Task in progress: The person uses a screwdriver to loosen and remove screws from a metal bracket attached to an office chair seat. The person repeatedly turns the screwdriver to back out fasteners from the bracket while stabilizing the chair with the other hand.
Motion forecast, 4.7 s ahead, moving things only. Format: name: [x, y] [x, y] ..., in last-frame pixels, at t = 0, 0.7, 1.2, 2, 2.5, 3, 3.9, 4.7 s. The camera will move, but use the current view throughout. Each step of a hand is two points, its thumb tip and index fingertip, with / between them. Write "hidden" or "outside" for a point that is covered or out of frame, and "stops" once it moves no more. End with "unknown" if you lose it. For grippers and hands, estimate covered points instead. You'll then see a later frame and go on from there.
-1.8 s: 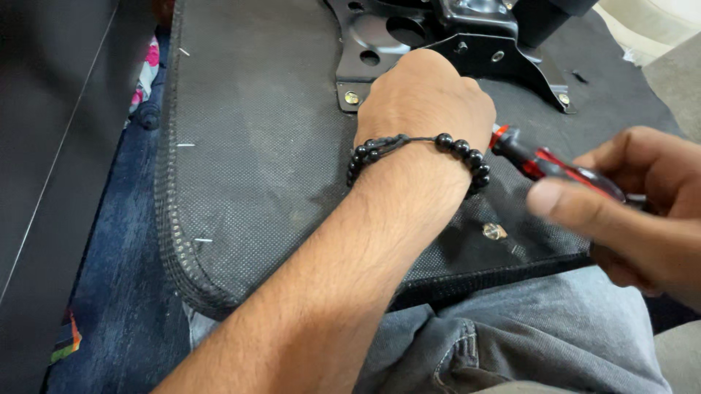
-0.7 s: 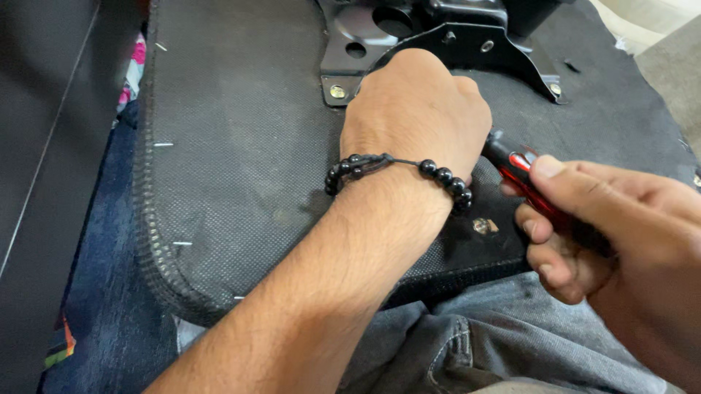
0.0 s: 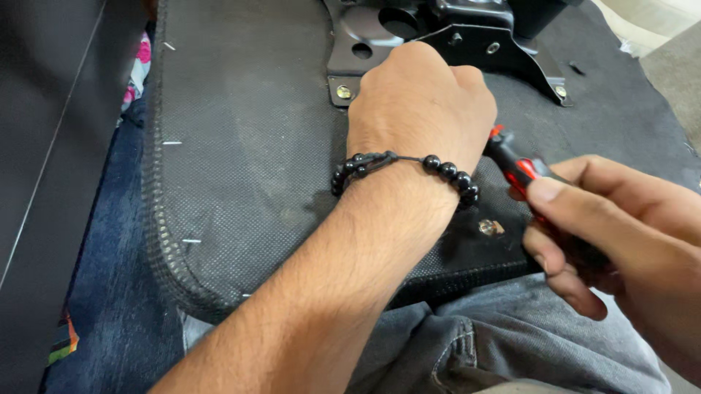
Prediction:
red and black screwdriver: [517, 167] [518, 174] [524, 154] [519, 165] [536, 129] [530, 157] [526, 154] [508, 170]
left hand: [458, 70]/[447, 103] [468, 84]/[443, 111] [475, 66]/[451, 123] [474, 70]/[452, 114] [473, 65]/[454, 109] [474, 97]/[447, 105] [473, 66]/[462, 122] [473, 85]/[450, 110]
right hand: [551, 188]/[537, 208] [548, 174]/[533, 213] [559, 153]/[530, 189] [558, 147]/[497, 194] [573, 132]/[512, 172] [575, 137]/[512, 167] [551, 135]/[498, 181] [515, 161]/[505, 211]

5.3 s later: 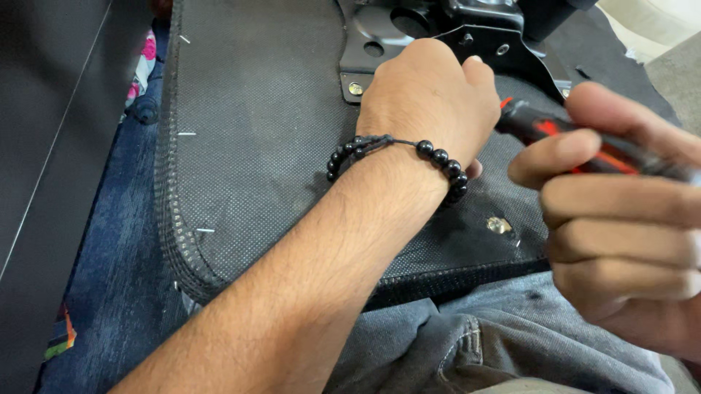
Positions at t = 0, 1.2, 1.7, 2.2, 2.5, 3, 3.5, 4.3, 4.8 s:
red and black screwdriver: [539, 128] [502, 175] [532, 140] [518, 164] [527, 150] [523, 159] [518, 175] [500, 166] [500, 164]
left hand: [464, 63]/[460, 122] [466, 70]/[445, 106] [470, 67]/[454, 111] [462, 66]/[452, 113] [466, 63]/[450, 109] [478, 61]/[473, 110] [460, 66]/[435, 84] [445, 76]/[424, 93] [455, 83]/[428, 94]
right hand: [580, 101]/[563, 167] [526, 169]/[483, 208] [577, 121]/[502, 166] [533, 141]/[495, 201] [561, 138]/[516, 175] [521, 155]/[507, 189] [523, 179]/[528, 164] [491, 179]/[502, 149] [503, 171]/[509, 154]

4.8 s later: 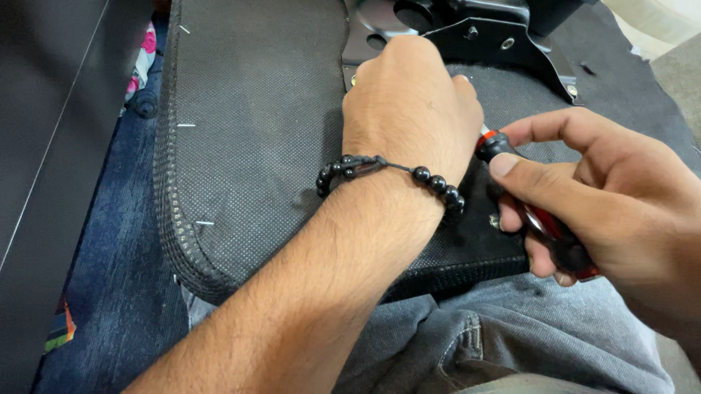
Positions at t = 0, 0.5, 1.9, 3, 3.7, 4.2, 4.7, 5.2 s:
red and black screwdriver: [504, 160] [512, 161] [508, 168] [533, 166] [524, 134] [520, 142] [527, 127] [540, 127]
left hand: [461, 76]/[432, 87] [481, 91]/[457, 97] [463, 66]/[436, 83] [480, 68]/[453, 96] [465, 59]/[446, 86] [457, 54]/[438, 82] [461, 61]/[442, 79] [449, 60]/[433, 78]
right hand: [508, 167]/[514, 150] [515, 171]/[517, 148] [519, 128]/[487, 162] [522, 133]/[523, 168] [543, 112]/[508, 141] [534, 143]/[519, 168] [554, 111]/[492, 139] [534, 143]/[538, 127]

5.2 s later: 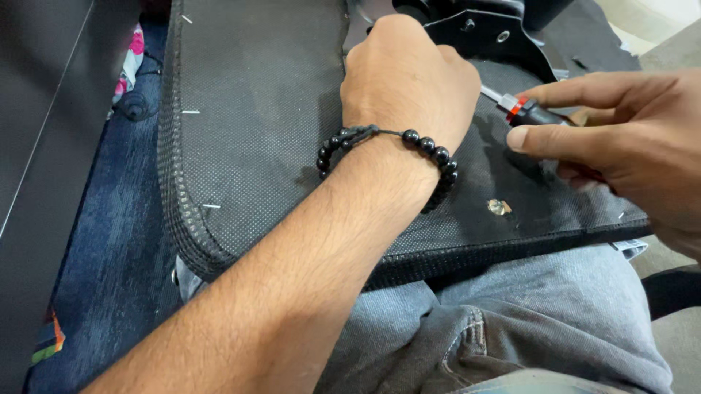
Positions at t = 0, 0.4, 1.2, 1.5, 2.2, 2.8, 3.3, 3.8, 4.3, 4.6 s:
red and black screwdriver: [532, 116] [529, 106] [523, 119] [528, 126] [543, 105] [519, 127] [536, 115] [516, 136] [525, 117] [529, 122]
left hand: [443, 51]/[427, 69] [447, 51]/[431, 70] [454, 52]/[439, 77] [447, 46]/[429, 72] [447, 48]/[432, 75] [445, 46]/[426, 67] [449, 47]/[433, 72] [449, 49]/[430, 73] [451, 47]/[437, 77] [454, 47]/[433, 70]
right hand: [527, 132]/[531, 117] [573, 74]/[501, 102] [573, 135]/[518, 127] [534, 105]/[502, 164] [615, 84]/[544, 118] [533, 123]/[500, 160] [610, 114]/[521, 139] [559, 128]/[511, 156] [599, 90]/[538, 136] [595, 124]/[505, 124]

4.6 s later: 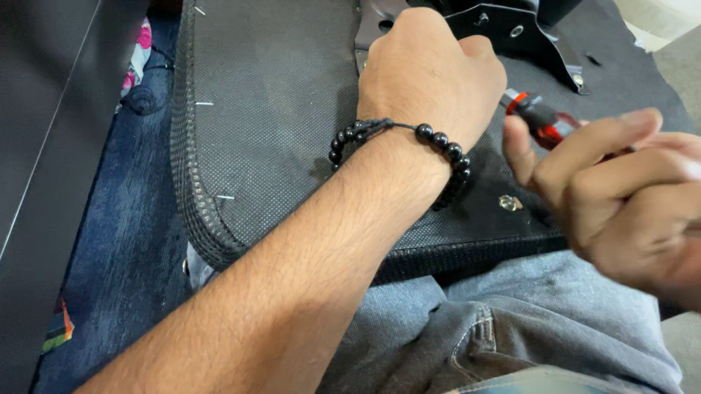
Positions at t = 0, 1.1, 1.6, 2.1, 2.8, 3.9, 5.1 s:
red and black screwdriver: [540, 118] [541, 124] [548, 100] [539, 96] [551, 105] [532, 124] [537, 124]
left hand: [466, 42]/[444, 65] [459, 41]/[441, 75] [459, 45]/[441, 73] [457, 41]/[437, 64] [467, 45]/[448, 64] [464, 31]/[442, 45] [471, 28]/[447, 47]
right hand: [607, 121]/[515, 120] [525, 140]/[549, 121] [606, 94]/[525, 113] [539, 119]/[543, 106] [543, 133]/[547, 101] [553, 99]/[531, 137] [550, 106]/[539, 144]

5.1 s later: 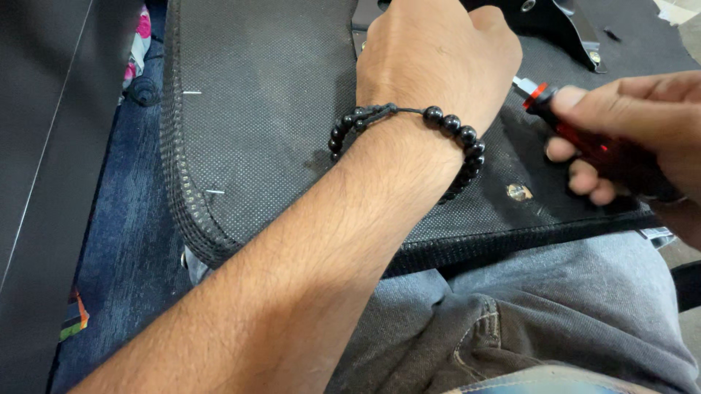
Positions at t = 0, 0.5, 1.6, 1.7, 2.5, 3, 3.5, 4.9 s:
left hand: [481, 8]/[455, 30] [478, 20]/[458, 42] [475, 14]/[457, 43] [474, 16]/[456, 45] [472, 9]/[451, 36] [473, 9]/[449, 37] [478, 16]/[458, 45] [477, 17]/[450, 30]
right hand: [567, 92]/[555, 133] [546, 124]/[574, 127] [583, 81]/[567, 117] [561, 112]/[572, 111] [569, 123]/[575, 116] [587, 96]/[560, 132] [562, 109]/[579, 119] [546, 132]/[572, 107]

